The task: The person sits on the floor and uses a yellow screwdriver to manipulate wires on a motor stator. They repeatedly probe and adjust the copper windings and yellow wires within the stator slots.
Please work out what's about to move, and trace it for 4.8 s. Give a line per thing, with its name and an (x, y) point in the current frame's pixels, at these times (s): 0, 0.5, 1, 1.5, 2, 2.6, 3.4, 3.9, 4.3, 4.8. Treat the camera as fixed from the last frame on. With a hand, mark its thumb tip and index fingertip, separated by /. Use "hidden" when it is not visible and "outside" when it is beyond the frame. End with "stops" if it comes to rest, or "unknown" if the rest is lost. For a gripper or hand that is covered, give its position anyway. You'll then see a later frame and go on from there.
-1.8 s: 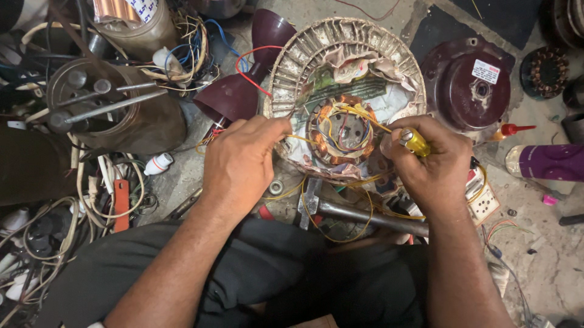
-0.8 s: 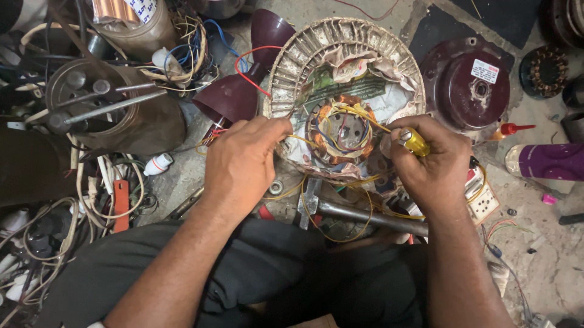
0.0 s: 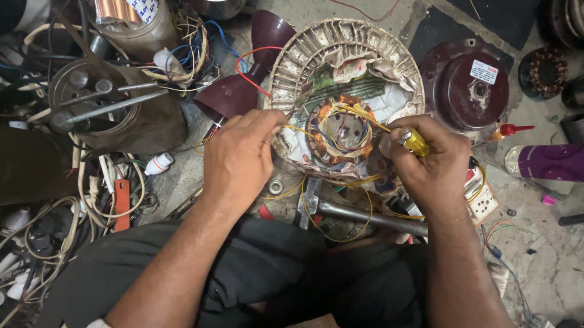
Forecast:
yellow wire lead: (290, 127) (294, 133) (290, 128) (293, 131) (293, 133) (308, 144) (291, 150) (291, 135) stops
left hand: (268, 138)/(282, 120) (273, 138)/(285, 124) (269, 138)/(282, 121) (274, 139)/(284, 124) (274, 140)/(284, 125) (287, 149)/(296, 137) (275, 149)/(281, 144) (274, 135)/(280, 127) (277, 131)/(283, 125) (278, 131)/(285, 123)

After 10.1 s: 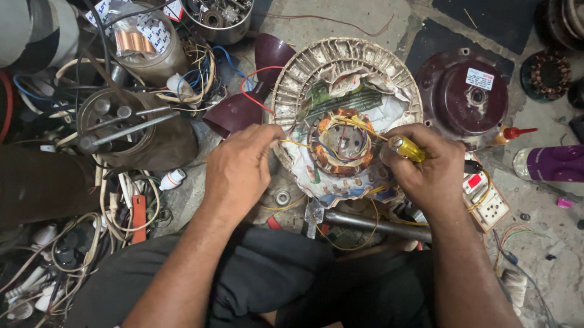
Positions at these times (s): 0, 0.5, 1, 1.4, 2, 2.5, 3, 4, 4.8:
yellow-handled screwdriver: (407, 149) (407, 149) (407, 149) (407, 148) (406, 148) (406, 148) (407, 149) (438, 146) (423, 156)
yellow wire lead: (287, 140) (290, 141) (291, 143) (291, 143) (292, 144) (292, 144) (294, 140) (286, 123) (287, 123)
yellow wire lead: (381, 137) (380, 137) (380, 137) (380, 137) (379, 137) (379, 137) (380, 136) (396, 139) (389, 163)
left hand: (268, 148)/(280, 134) (272, 147)/(283, 134) (274, 148)/(284, 136) (275, 147)/(284, 137) (276, 149)/(285, 137) (276, 148)/(284, 136) (273, 145)/(285, 132) (271, 130)/(275, 122) (271, 128)/(275, 122)
right hand: (390, 149)/(391, 138) (391, 147)/(392, 137) (390, 147)/(392, 139) (390, 149)/(392, 138) (391, 148)/(391, 138) (390, 149)/(391, 138) (390, 148)/(392, 137) (405, 143)/(402, 139) (408, 170)/(401, 158)

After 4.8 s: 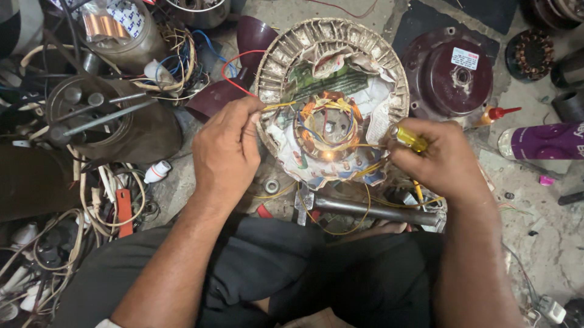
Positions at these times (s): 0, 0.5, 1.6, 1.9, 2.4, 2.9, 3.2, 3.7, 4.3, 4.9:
yellow-handled screwdriver: (410, 138) (411, 137) (409, 136) (409, 136) (407, 135) (402, 136) (407, 136) (406, 136) (404, 134) (396, 122)
yellow wire lead: (376, 147) (376, 147) (377, 143) (376, 143) (375, 143) (373, 145) (376, 144) (375, 143) (374, 142) (368, 135)
right hand: (395, 153)/(388, 141) (396, 151)/(391, 139) (397, 149)/(392, 133) (398, 149)/(391, 135) (396, 147)/(389, 136) (391, 150)/(385, 139) (395, 150)/(390, 138) (393, 150)/(387, 139) (390, 148)/(386, 137) (386, 138)/(385, 118)

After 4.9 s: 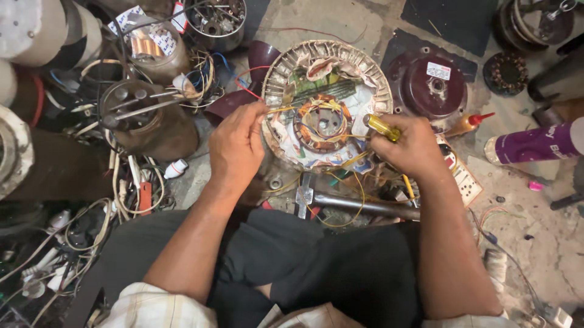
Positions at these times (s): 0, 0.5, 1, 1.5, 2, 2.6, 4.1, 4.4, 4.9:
yellow-handled screwdriver: (383, 127) (388, 174) outside hidden hidden (352, 226) (410, 171) stops
yellow wire lead: (275, 110) (289, 179) (288, 171) (287, 172) (287, 172) (307, 183) (287, 135) (279, 132) (277, 114)
yellow wire lead: (360, 138) (365, 161) (368, 171) (368, 171) (368, 171) (357, 172) (375, 155) stops
left hand: (259, 117)/(263, 109) (286, 169)/(296, 159) (288, 172)/(296, 176) (290, 174)/(297, 175) (290, 174)/(296, 176) (304, 173)/(309, 175) (276, 143)/(277, 134) (272, 138)/(273, 130) (267, 122)/(268, 115)
right hand: (375, 140)/(374, 124) (362, 177)/(370, 168) (428, 250)/(425, 244) (484, 259)/(483, 243) (503, 258)/(503, 238) (328, 207)/(327, 187) (395, 165)/(384, 152) stops

